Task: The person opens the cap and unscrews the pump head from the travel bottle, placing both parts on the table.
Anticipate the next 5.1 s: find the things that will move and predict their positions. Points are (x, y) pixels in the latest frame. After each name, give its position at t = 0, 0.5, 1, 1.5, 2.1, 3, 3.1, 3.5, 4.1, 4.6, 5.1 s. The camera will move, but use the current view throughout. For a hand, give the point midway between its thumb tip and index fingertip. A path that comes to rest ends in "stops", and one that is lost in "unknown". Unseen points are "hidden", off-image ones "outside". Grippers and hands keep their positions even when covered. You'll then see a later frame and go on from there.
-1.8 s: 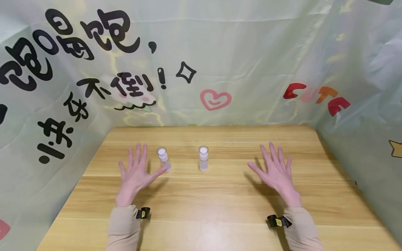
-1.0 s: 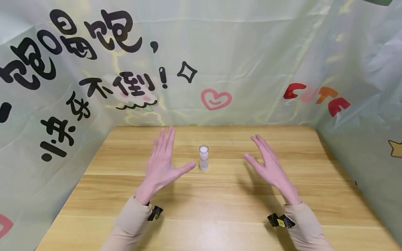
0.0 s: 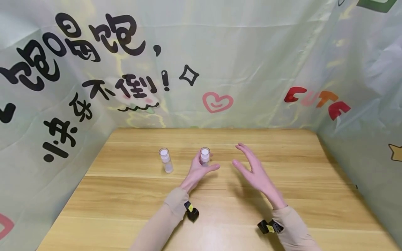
small translucent travel bottle: (205, 164) (209, 166) (217, 176) stops
clear plastic cap: (205, 152) (209, 156) (217, 166) (219, 167) (219, 166) (250, 148) (253, 148) (261, 159) (260, 167) stops
white pump head: (205, 155) (209, 159) (217, 169) stops
left hand: (218, 159) (223, 170) (230, 182) stops

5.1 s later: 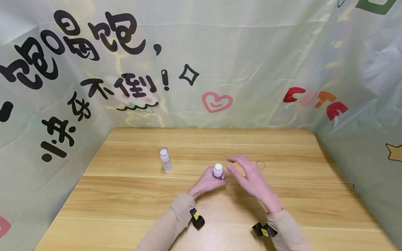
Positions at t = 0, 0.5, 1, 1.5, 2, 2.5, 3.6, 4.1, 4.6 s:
white pump head: (218, 170) (218, 170) (218, 170) (218, 170) (218, 169) (218, 169) (218, 169) (219, 168) (224, 161)
right hand: (232, 164) (216, 172) (217, 172) (216, 170) (216, 170) (216, 171) (215, 170) (218, 169) (224, 160)

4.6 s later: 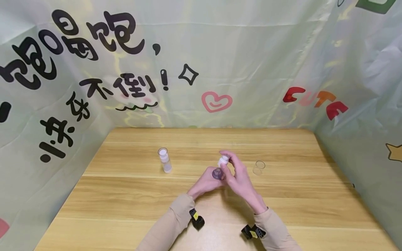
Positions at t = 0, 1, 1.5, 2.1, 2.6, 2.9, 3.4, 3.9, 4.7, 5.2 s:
small translucent travel bottle: (217, 174) (217, 174) (217, 174) (217, 174) (217, 174) (217, 174) (216, 164) stops
white pump head: (224, 161) (238, 162) (239, 165) (238, 164) (238, 167) stops
left hand: (230, 183) (229, 184) (229, 184) (229, 184) (229, 184) (229, 183) (228, 169) (226, 165) (223, 153) (209, 149)
right hand: (224, 160) (240, 160) (241, 164) (240, 164) (237, 163) (238, 160) (249, 157) stops

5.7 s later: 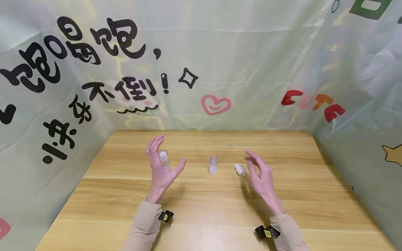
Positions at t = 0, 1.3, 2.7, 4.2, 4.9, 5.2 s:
small translucent travel bottle: (166, 165) (166, 165) (183, 175) (210, 182) stops
clear plastic cap: (163, 155) (163, 155) (181, 164) (210, 171) stops
white pump head: (164, 158) (164, 158) (182, 167) (210, 174) stops
left hand: (176, 149) (166, 161) (196, 170) (224, 184) stops
right hand: (251, 157) (252, 158) (246, 160) (217, 170) (211, 175) (211, 175)

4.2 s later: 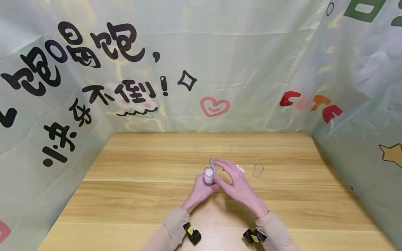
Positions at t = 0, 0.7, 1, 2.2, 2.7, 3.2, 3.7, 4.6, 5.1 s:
clear plastic cap: (209, 172) (211, 174) (211, 174) (224, 164) (242, 163) (259, 170) (263, 181) (262, 185) (262, 187)
right hand: (217, 170) (211, 176) (210, 176) (224, 166) (241, 165) (256, 175) (262, 185) (262, 189) (253, 179)

